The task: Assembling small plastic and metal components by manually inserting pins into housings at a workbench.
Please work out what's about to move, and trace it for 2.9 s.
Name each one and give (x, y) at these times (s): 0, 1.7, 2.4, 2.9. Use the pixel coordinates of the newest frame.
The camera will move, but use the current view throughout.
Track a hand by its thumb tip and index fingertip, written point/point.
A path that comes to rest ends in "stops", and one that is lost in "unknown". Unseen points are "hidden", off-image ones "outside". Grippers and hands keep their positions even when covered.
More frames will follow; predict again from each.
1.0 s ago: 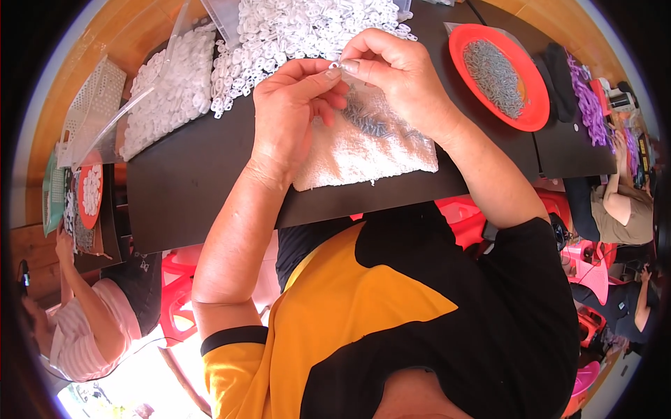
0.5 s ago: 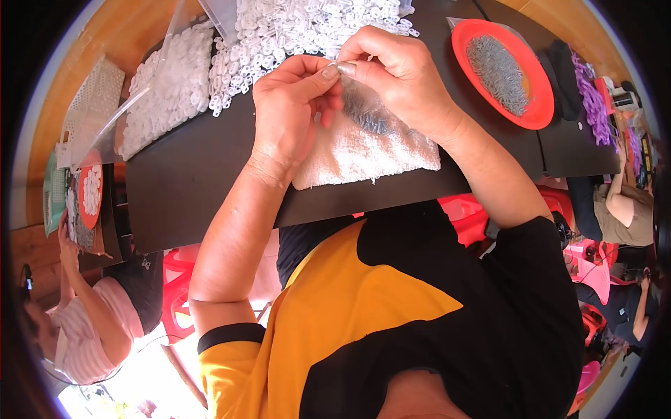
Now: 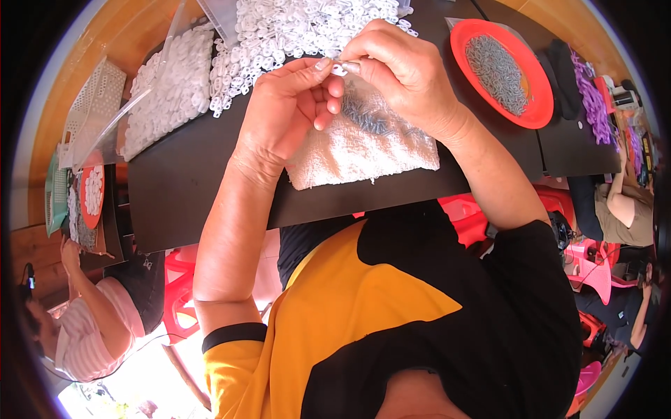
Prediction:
small white plastic housing: hidden (344, 52) (334, 59) (346, 73)
left hand: (321, 58)/(339, 78) (318, 64)/(322, 67) (325, 68)/(327, 69) (359, 87)/(344, 58)
right hand: (359, 62)/(358, 60) (356, 56)/(345, 43) (346, 66)/(336, 53) (364, 64)/(344, 47)

